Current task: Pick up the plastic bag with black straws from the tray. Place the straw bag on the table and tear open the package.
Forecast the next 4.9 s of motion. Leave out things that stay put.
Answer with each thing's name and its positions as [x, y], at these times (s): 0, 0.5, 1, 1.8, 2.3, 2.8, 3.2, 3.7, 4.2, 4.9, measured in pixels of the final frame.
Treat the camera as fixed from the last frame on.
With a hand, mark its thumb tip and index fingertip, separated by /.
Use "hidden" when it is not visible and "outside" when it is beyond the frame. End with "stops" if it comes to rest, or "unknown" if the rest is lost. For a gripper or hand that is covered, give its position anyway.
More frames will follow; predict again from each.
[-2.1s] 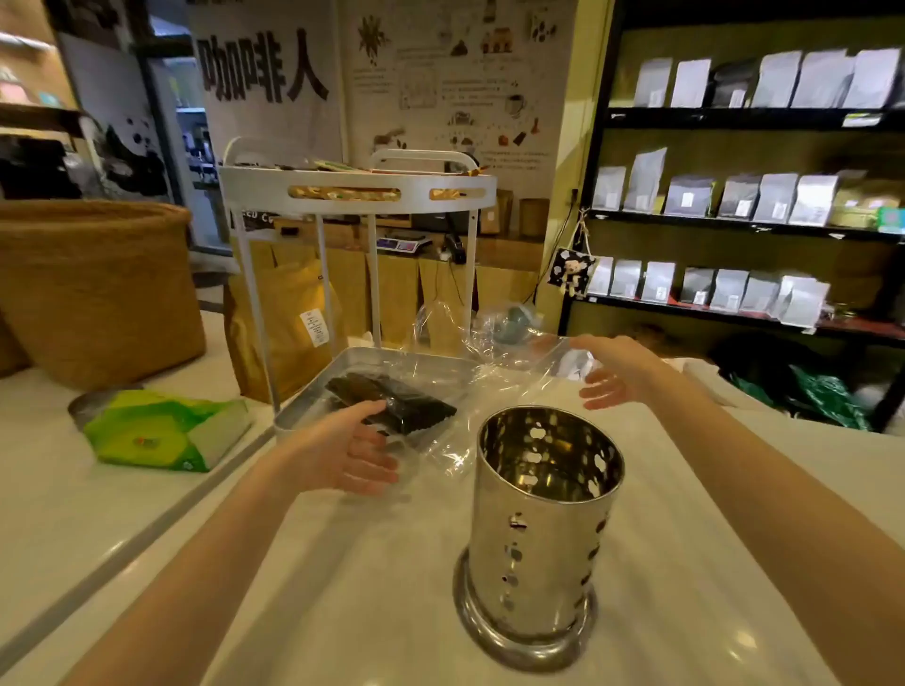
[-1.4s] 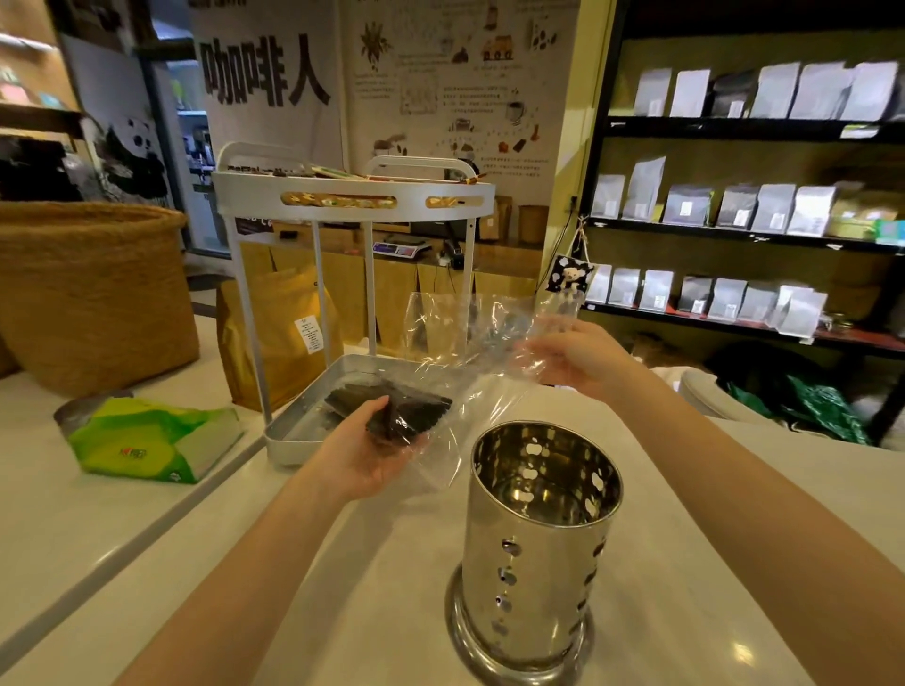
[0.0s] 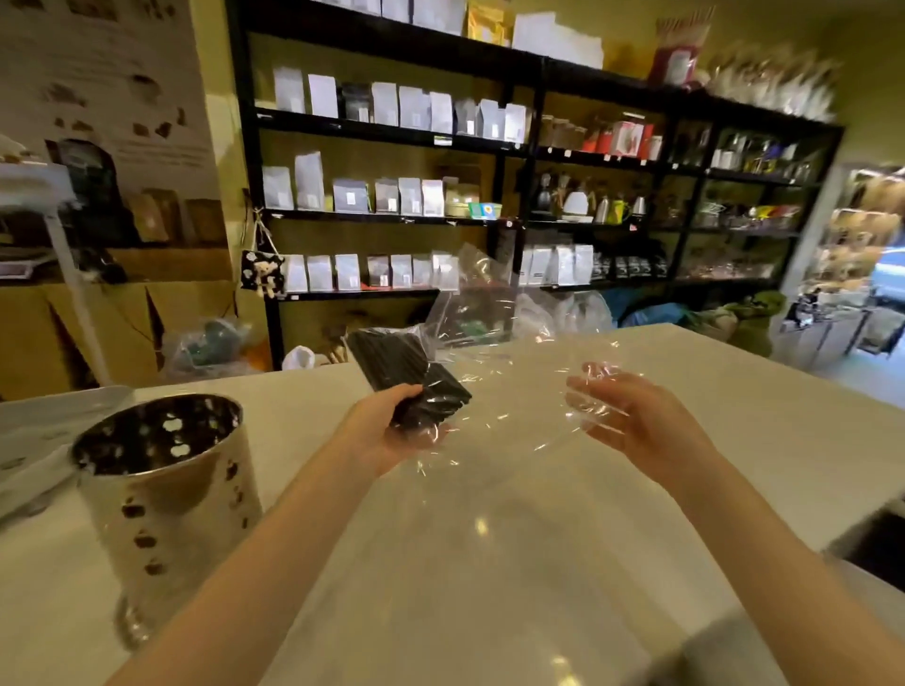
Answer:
clear plastic bag: [495, 379] [472, 488] [431, 510] [423, 507] [426, 509] [441, 498] [436, 499] [435, 507] [443, 513] [440, 495]
bundle of black straws: [407, 375] [383, 464] [362, 482] stops
left hand: [429, 397]/[433, 393] [398, 487]/[395, 485] [369, 513]/[327, 470] [339, 579]/[345, 555] [345, 594]/[366, 543] [420, 571]/[435, 541] [447, 595]/[451, 556] [452, 579]/[452, 548] [466, 593]/[481, 527] [529, 539]/[505, 533]
right hand: [583, 385]/[579, 367] [553, 506]/[547, 504] [508, 535]/[513, 464] [347, 621]/[325, 599] [350, 596]/[348, 599] [401, 616]/[385, 610] [467, 563]/[431, 525] [487, 556]/[482, 561] [539, 635]/[524, 627] [559, 552]/[521, 536]

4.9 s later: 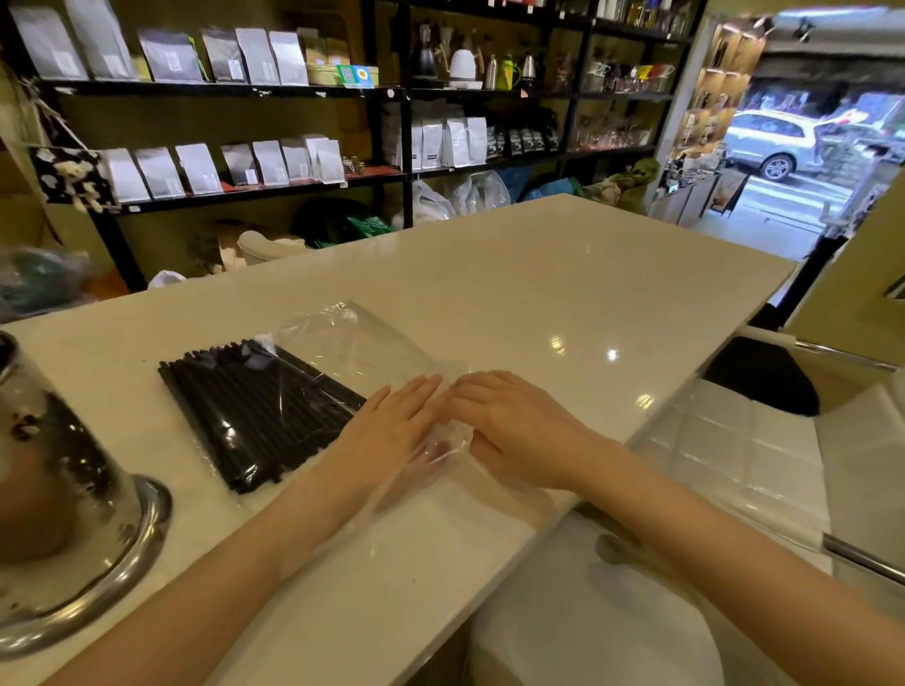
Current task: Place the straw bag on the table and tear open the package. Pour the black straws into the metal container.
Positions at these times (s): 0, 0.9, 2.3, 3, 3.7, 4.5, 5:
clear plastic bag: [346, 396] [393, 471] [382, 461] [391, 324] [157, 181] [128, 194] [69, 171]
bundle of black straws: [259, 410] [259, 410] [277, 407] [255, 384] outside outside outside
left hand: [447, 418]/[424, 418] [422, 399]/[437, 367] [225, 427]/[226, 418] [206, 353]/[290, 378] outside outside outside
right hand: [477, 424]/[439, 417] [532, 474]/[500, 471] [371, 329]/[377, 337] [170, 85]/[202, 118] outside outside outside

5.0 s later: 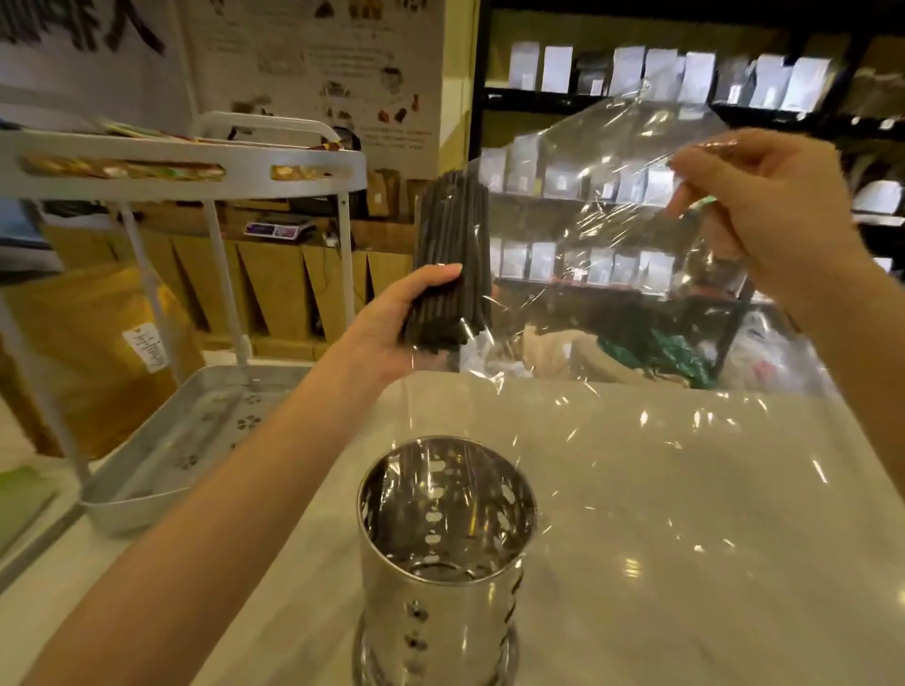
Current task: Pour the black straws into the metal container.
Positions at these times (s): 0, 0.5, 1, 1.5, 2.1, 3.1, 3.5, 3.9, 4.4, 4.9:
clear plastic bag: [601, 339] [618, 309] [623, 261] [624, 230] [637, 214] [600, 104] [612, 27] [684, 13] [792, 458] [775, 678]
bundle of black straws: [450, 262] [445, 379] [447, 381] [448, 439] [453, 477] stops
left hand: [460, 279]/[482, 275] [467, 267]/[489, 268] [450, 248]/[476, 232] [383, 133]/[461, 123] [384, 201]/[506, 272] [366, 248]/[531, 316] [375, 212]/[499, 241] [490, 95]/[534, 118] [729, 386]/[789, 419] outside
right hand: [682, 144]/[678, 158] [717, 79]/[718, 97] [781, 49]/[783, 69] [841, 53]/[778, 97] [846, 50]/[778, 75] outside/[821, 4] outside outside outside [899, 568]/[878, 563]

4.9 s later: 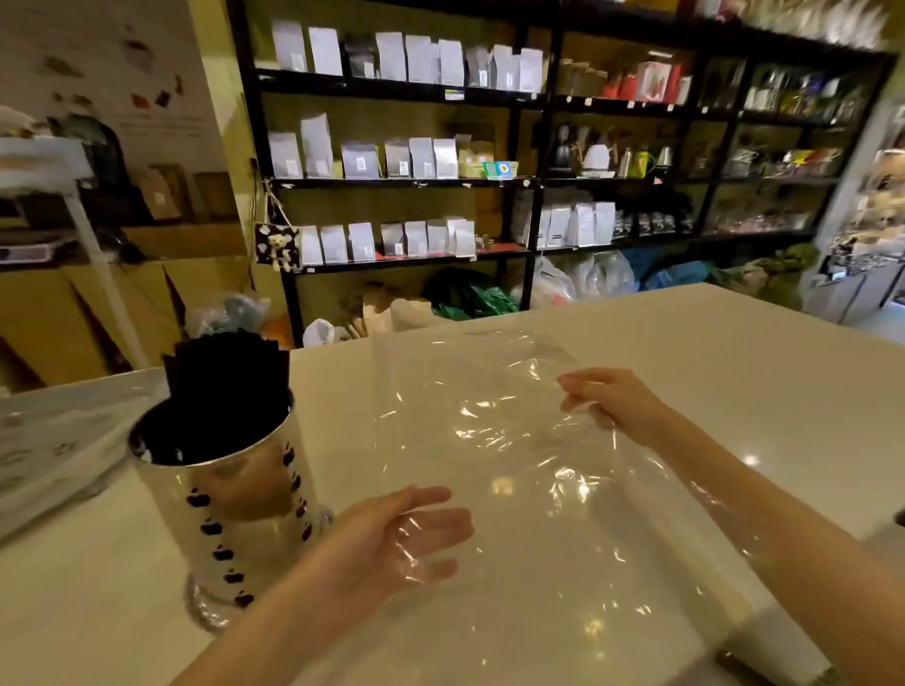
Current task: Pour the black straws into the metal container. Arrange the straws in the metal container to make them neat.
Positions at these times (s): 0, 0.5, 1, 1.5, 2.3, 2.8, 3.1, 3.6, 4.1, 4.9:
clear plastic bag: [523, 481] [495, 523] [500, 508] [351, 460] stops
bundle of black straws: [229, 399] [229, 399] [229, 399] [225, 399] [208, 403] [214, 424] stops
single black straw: hidden hidden hidden hidden hidden hidden hidden [258, 377] [267, 193] [96, 345]
left hand: [425, 492]/[457, 501] [396, 526]/[414, 545] [417, 487]/[431, 473] [190, 373]/[166, 303] [195, 408]/[223, 364] [207, 481]/[233, 377] [223, 475]/[236, 369] [237, 461]/[247, 370] [157, 322]/[198, 295] [28, 232]/[8, 181]
right hand: [563, 383]/[558, 385] [518, 416]/[526, 412] [448, 393]/[455, 365] [250, 382]/[214, 361] [223, 382]/[169, 361] [246, 425]/[201, 392] [265, 404]/[228, 369] [266, 376]/[245, 361] [309, 87]/[317, 44] [253, 368]/[227, 371]

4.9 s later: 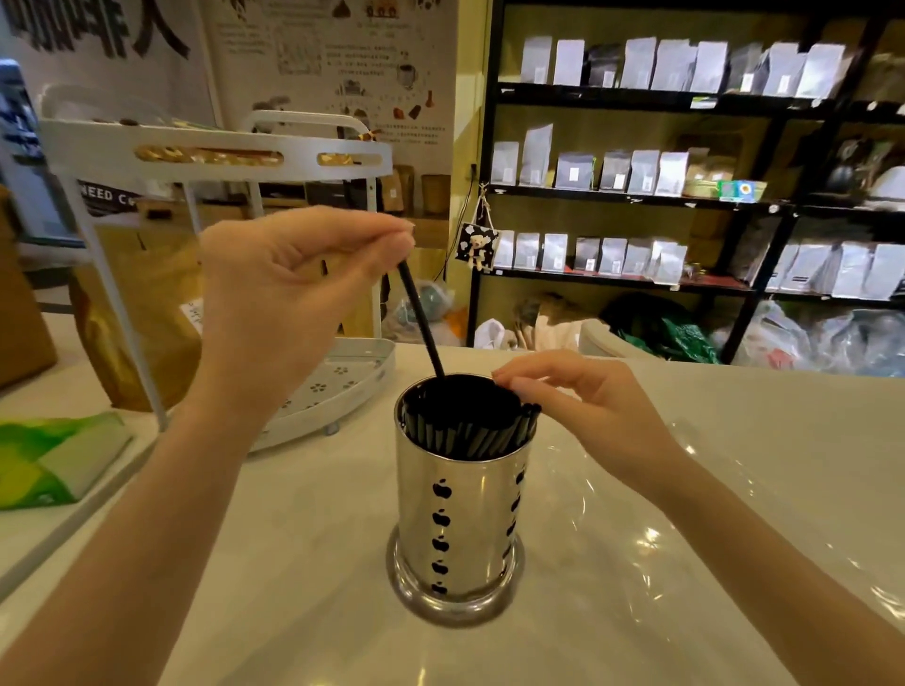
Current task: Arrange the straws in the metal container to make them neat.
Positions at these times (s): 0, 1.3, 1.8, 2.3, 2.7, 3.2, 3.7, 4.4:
single black straw: hidden [600, 211] [500, 301] [459, 396] hidden hidden hidden hidden
single black straw: hidden hidden hidden hidden hidden hidden [498, 421] [545, 162]
left hand: [413, 225]/[407, 180] [464, 327]/[491, 301] [458, 359]/[486, 350] [468, 376]/[500, 358] [478, 381]/[498, 378] [497, 390]/[504, 374] [473, 387]/[507, 372] [489, 293]/[512, 262]
right hand: [510, 376]/[491, 374] [704, 121]/[738, 70] [543, 217]/[556, 168] [467, 343]/[449, 324] [492, 358]/[438, 363] [502, 441]/[497, 408] [528, 365]/[519, 346] outside

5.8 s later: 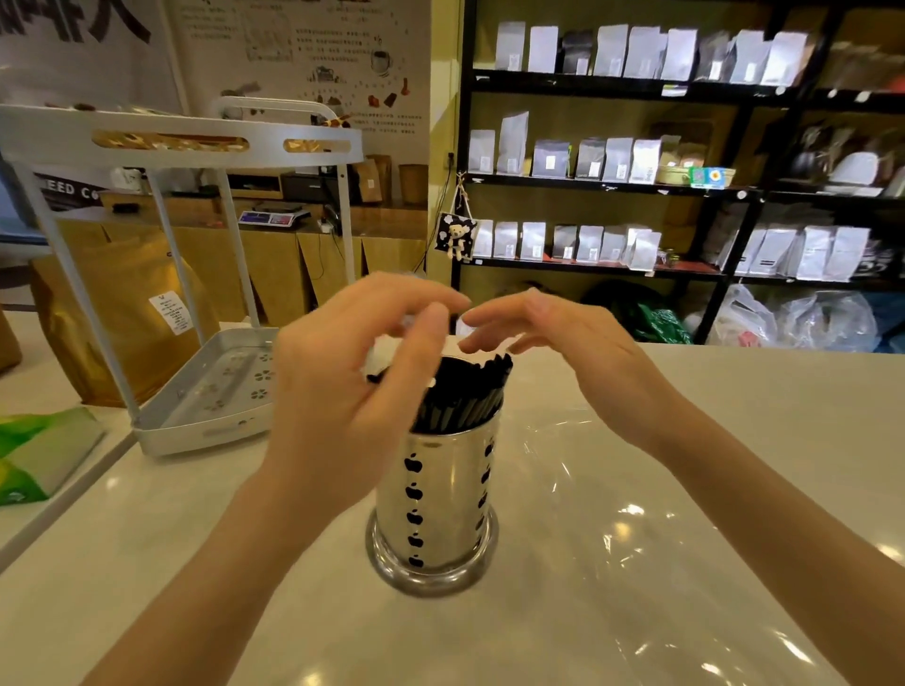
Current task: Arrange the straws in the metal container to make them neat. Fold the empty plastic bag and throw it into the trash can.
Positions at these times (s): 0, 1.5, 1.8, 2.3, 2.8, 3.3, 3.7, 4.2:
clear plastic bag: [636, 545] [704, 570] [679, 558] [707, 535] [741, 474] [800, 427] [756, 445] [749, 502]
left hand: [445, 298]/[477, 286] [583, 479]/[569, 438] [557, 459]/[549, 429] [589, 446]/[576, 409] [686, 380]/[666, 336] [668, 364]/[681, 386] [652, 409]/[644, 391] [654, 388]/[652, 384]
right hand: [525, 289]/[458, 321] [789, 508]/[795, 478] [797, 506]/[806, 471] [844, 484]/[830, 444] [799, 436]/[789, 434] [865, 412]/[859, 402] [839, 438]/[817, 421] [837, 465]/[806, 424]

